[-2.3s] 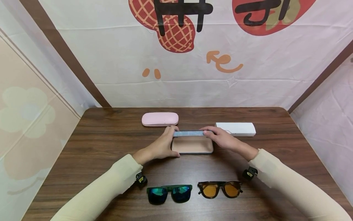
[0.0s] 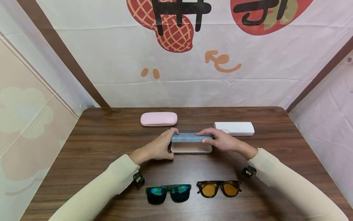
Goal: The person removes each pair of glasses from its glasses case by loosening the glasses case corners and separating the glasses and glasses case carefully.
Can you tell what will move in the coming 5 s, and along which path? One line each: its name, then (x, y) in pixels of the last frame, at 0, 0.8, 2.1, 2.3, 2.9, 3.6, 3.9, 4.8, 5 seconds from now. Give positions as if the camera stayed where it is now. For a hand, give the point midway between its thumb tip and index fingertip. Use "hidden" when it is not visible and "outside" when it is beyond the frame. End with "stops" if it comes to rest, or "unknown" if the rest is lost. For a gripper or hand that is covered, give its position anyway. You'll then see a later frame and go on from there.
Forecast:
right hand: (192, 137) (192, 138) (193, 145) (193, 146) (192, 143) (193, 145) (193, 145) (190, 142) (189, 140)

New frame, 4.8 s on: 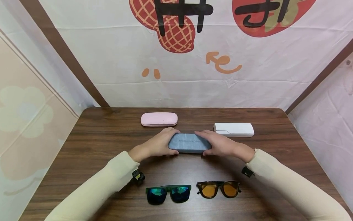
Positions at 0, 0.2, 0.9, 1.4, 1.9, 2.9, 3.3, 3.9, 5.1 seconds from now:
blue-gray glasses case: (190, 143) (188, 142) (179, 139) (172, 137) (165, 135) (157, 134) stops
left hand: (173, 142) (171, 140) (163, 137) (156, 136) (150, 134) (143, 132) stops
right hand: (191, 142) (189, 140) (181, 137) (175, 135) (168, 133) (161, 133) stops

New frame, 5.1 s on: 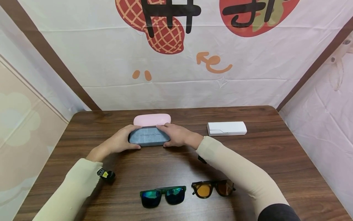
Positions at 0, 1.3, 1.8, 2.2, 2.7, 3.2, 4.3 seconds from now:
left hand: (134, 136) (135, 131) (141, 130) unknown

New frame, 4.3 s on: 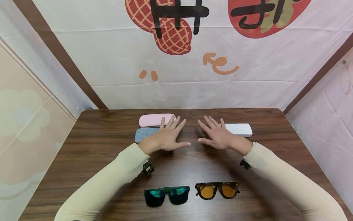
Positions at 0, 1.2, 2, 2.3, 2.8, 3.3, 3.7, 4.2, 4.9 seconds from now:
left hand: (181, 130) (199, 128) (208, 127) (211, 126) (213, 129) (213, 130) (213, 128) (213, 129) (208, 130)
right hand: (192, 130) (208, 128) (221, 126) (226, 126) (231, 131) (232, 132) (233, 128) (233, 128) (229, 130)

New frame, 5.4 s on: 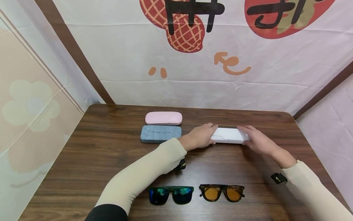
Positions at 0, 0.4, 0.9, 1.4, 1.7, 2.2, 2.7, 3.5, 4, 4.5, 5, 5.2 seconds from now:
white rectangular glasses case: (228, 136) (221, 137) (213, 138) (210, 139) (210, 140) (210, 140) (210, 140) (211, 139) (211, 138) stops
left hand: (210, 133) (203, 135) (194, 136) (191, 138) (191, 138) (191, 139) (191, 140) (192, 138) (192, 136) (193, 135) stops
right hand: (233, 134) (227, 136) (217, 136) (214, 138) (214, 138) (213, 137) (213, 137) (214, 134) (214, 130) (215, 129) stops

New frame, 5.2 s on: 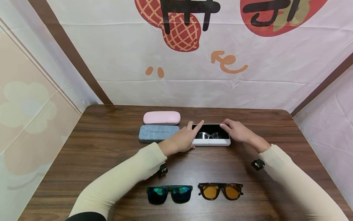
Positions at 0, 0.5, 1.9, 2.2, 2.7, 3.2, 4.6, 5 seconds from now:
right hand: (214, 126) (213, 125) (213, 120) (210, 122) (203, 129) (202, 132) (202, 135) (203, 131)

